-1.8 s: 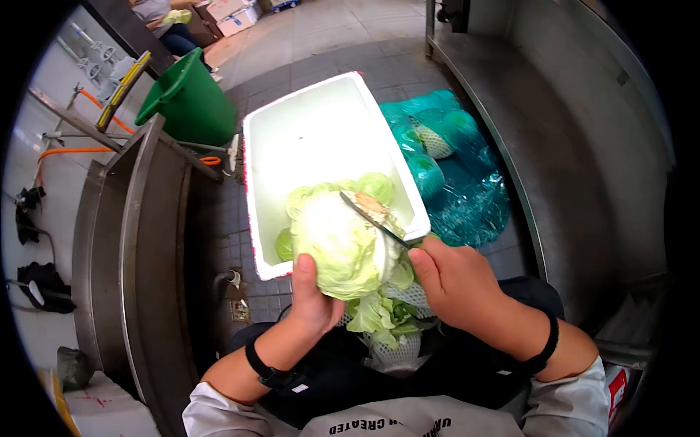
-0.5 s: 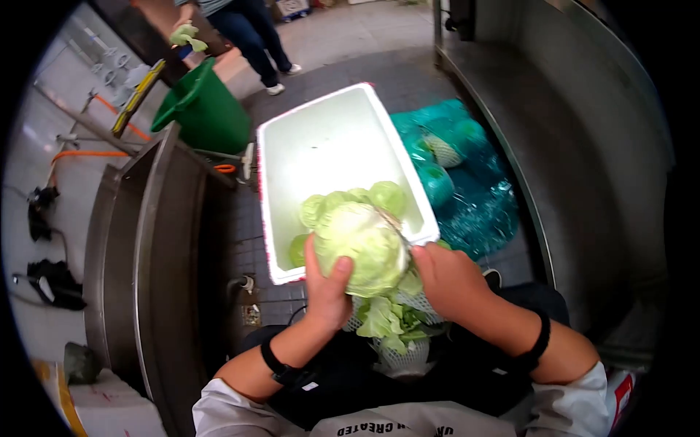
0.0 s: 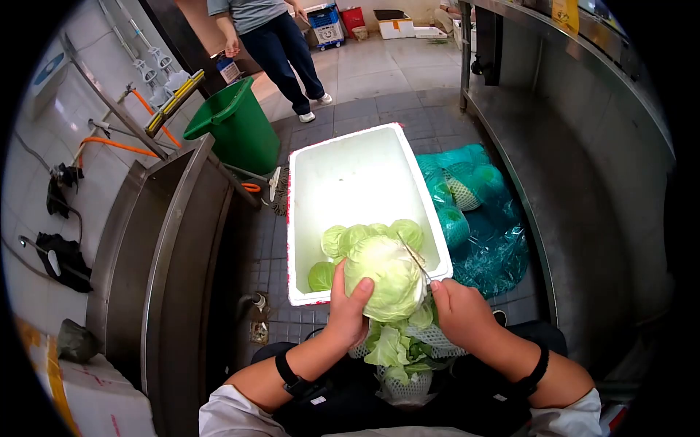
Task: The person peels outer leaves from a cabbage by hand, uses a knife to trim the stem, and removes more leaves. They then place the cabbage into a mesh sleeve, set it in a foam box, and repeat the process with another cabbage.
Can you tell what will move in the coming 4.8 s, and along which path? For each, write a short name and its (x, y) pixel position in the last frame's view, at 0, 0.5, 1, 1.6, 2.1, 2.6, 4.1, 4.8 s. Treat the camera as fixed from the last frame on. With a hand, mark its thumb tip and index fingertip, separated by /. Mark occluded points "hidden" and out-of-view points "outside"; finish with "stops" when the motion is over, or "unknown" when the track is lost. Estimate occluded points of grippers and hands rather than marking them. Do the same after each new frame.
pale trimmed cabbage: (384, 279) (387, 281) (343, 275) (319, 265) (311, 226) (324, 216) (361, 216) (356, 216)
curved knife with wooden handle: (424, 272) (425, 273) (444, 250) (485, 233) (532, 221) (471, 233) (437, 241) hidden
left hand: (374, 280)/(360, 253) (394, 293)/(357, 250) (298, 290)/(331, 235) (261, 255)/(317, 230) (272, 204)/(309, 193) (339, 209)/(319, 194) (356, 224)/(365, 202) (405, 351)/(420, 343)
right hand: (435, 282)/(439, 298) (434, 281)/(431, 299) (453, 265)/(451, 292) (466, 245)/(464, 273) (531, 218)/(518, 249) (479, 238)/(475, 245) (449, 254)/(450, 242) (421, 259)/(423, 260)

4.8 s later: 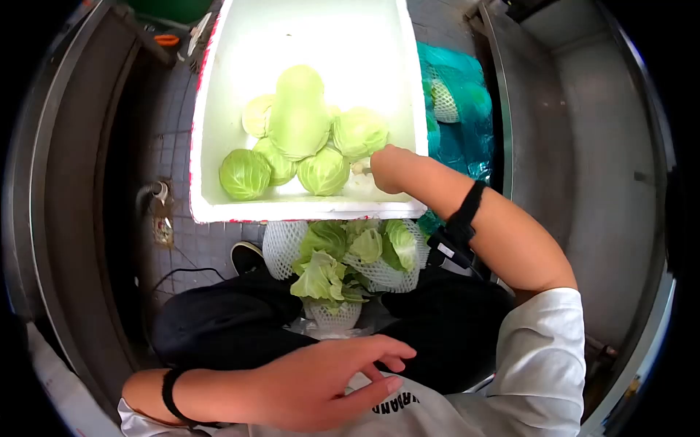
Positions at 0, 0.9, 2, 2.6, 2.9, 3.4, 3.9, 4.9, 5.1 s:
curved knife with wooden handle: hidden (365, 165) (379, 170) (440, 279) (465, 291) (647, 269) hidden hidden hidden
cabbage stem slice: (359, 168) (359, 168) (354, 171) (378, 246) (386, 244) (388, 310) hidden hidden hidden
left hand: (396, 386)/(407, 359) (378, 375)/(377, 350) (378, 343)/(377, 323) (372, 249)/(355, 241) (382, 254)/(370, 257) (368, 293)/(349, 260) (389, 304)/(381, 292) (393, 286)/(396, 293) (385, 273)/(386, 287)
right hand: (387, 175)/(387, 175) (390, 179)/(392, 179) (403, 173)/(398, 174) (480, 304)/(471, 286) (486, 313)/(480, 290) (626, 315)/(644, 294) unknown

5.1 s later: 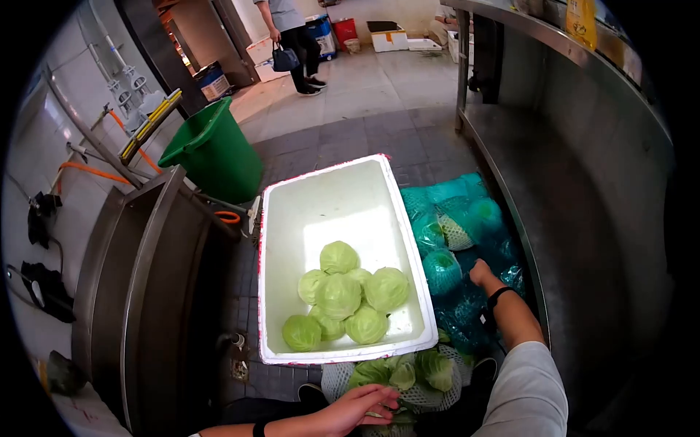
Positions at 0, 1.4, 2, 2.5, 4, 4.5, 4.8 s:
large green cabbage: (440, 272) (443, 273) (473, 282) (484, 297) (482, 295) (486, 289) (498, 283)
white foam mesh sleeve: hidden (452, 264) (476, 284) (483, 300) (479, 297) (485, 290) (502, 282)
left hand: (385, 388)/(393, 399) (379, 394)/(387, 396) (380, 394)/(388, 392) (386, 398)/(391, 393) (389, 403)/(391, 398) (388, 400)/(391, 394) (388, 385)/(391, 382)
right hand: (471, 263)/(474, 258) (457, 282)/(462, 277) (489, 275)/(495, 274) (473, 307)/(476, 269) (480, 303)/(491, 270) (484, 284)/(494, 272) (517, 265)/(507, 266)

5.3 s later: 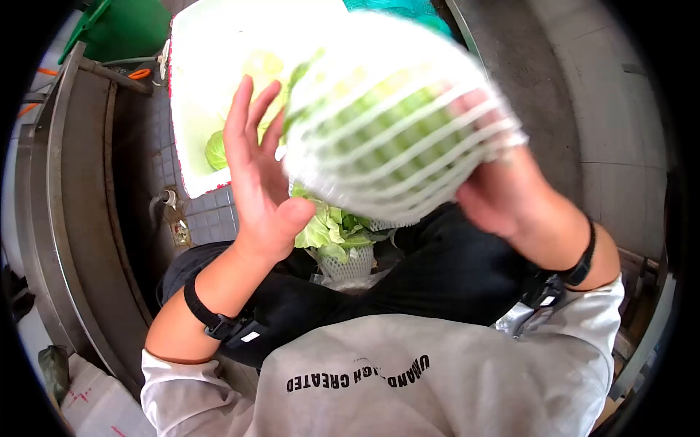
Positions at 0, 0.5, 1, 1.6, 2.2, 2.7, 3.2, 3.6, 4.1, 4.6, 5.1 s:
large green cabbage: (388, 118) (367, 145) (365, 142) (388, 127) (442, 75) (372, 124) (322, 138) (316, 129) (298, 121) (339, 166) (359, 219)
white foam mesh sleeve: (396, 120) (368, 151) (365, 148) (319, 144) (338, 223) (349, 267) stops
broad dark green cabbage leaf: hidden hidden hidden hidden hidden hidden hidden hidden (304, 100) (397, 76) (420, 66)
left hand: (311, 205)/(241, 81) (306, 152)/(280, 115) (307, 145)/(292, 146) (234, 126)/(251, 138) (324, 176)/(312, 187) (351, 179)/(287, 100) unknown
right hand: (466, 88)/(412, 83) (382, 145)/(400, 115) (374, 146)/(398, 109) (404, 113)/(388, 97) (521, 53)/(438, 48) (381, 123)/(407, 89) (349, 187)/(371, 89) (355, 201)/(365, 63) (365, 182)/(361, 63) (420, 85)/(433, 34) (435, 56)/(419, 57)

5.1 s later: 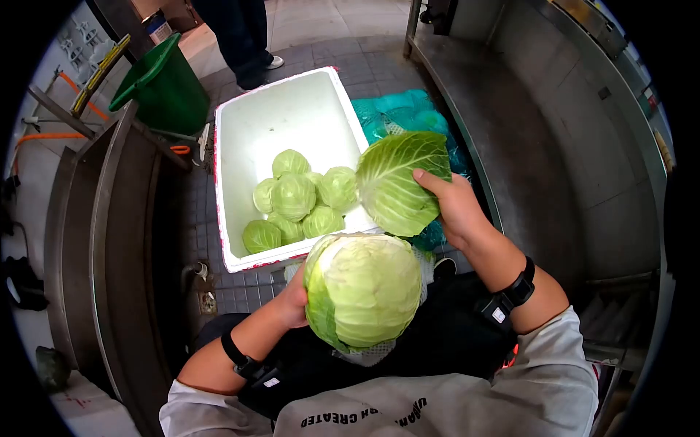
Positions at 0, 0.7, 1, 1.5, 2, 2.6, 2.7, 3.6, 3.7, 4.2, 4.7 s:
large green cabbage: (363, 290) (313, 236) (338, 233) (345, 219) (367, 211) (387, 244) (394, 252) (350, 241) (336, 235) (323, 222) (306, 220)
broad dark green cabbage leaf: (402, 181) (375, 302) stops
curled green cabbage leaf: (318, 306) (289, 260) (345, 248) (317, 244) (311, 238) (309, 242) (290, 228) (323, 256) (326, 258) (343, 272) (343, 272)
left hand: (299, 279)/(359, 240) (237, 231)/(303, 206) (313, 265)/(306, 207) (348, 264)/(297, 207) (318, 250)/(291, 203) (306, 253)/(307, 220) (297, 243)/(289, 209) (363, 284)/(318, 210) (344, 270)/(306, 209) (327, 247)/(290, 205) (292, 236)/(284, 204)
right hand: (416, 168)/(406, 169) (379, 252)/(379, 213) (374, 221)/(343, 202) (350, 229)/(367, 189) (385, 216)/(378, 180) (421, 256)/(384, 188) (431, 255)/(387, 201) (356, 252)/(374, 203) (356, 257)/(379, 195) (349, 255)/(364, 200) (348, 242)/(362, 214)

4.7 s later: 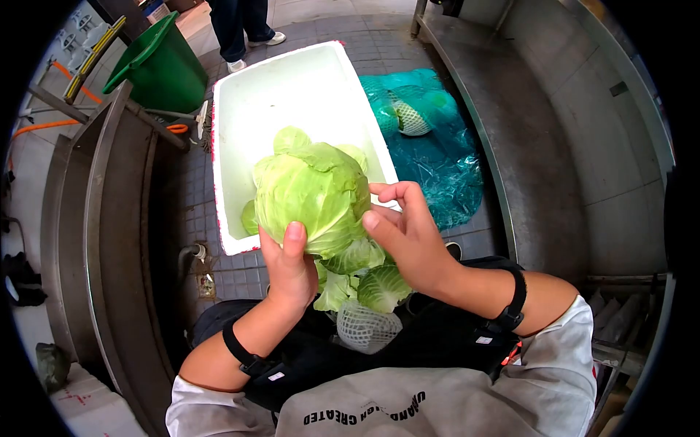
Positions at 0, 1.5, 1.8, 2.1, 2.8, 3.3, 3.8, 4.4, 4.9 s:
large green cabbage: (312, 201) (249, 195) (282, 197) (326, 198) (307, 197) (298, 206) (293, 201) (281, 205) (285, 192)
light green cabbage leaf: (359, 205) (384, 279) (385, 290) stops
pale crinkled cabbage leaf: hidden hidden hidden hidden (374, 208) (385, 206) (391, 205) (397, 217) (408, 194)
left hand: (297, 220)/(286, 182) (185, 217)/(257, 171) (217, 213)/(275, 171) (295, 235)/(309, 188) (246, 226)/(292, 178) (224, 232)/(286, 172) (219, 207)/(295, 168) (240, 201)/(304, 175) (216, 217)/(291, 165)
right hand: (359, 226)/(374, 195) (396, 264)/(415, 258) (346, 278)/(366, 188) (331, 264)/(374, 155) (357, 228)/(372, 165) (370, 203)/(364, 187) (388, 201)/(379, 184) (402, 210)/(396, 196) (357, 238)/(348, 211)

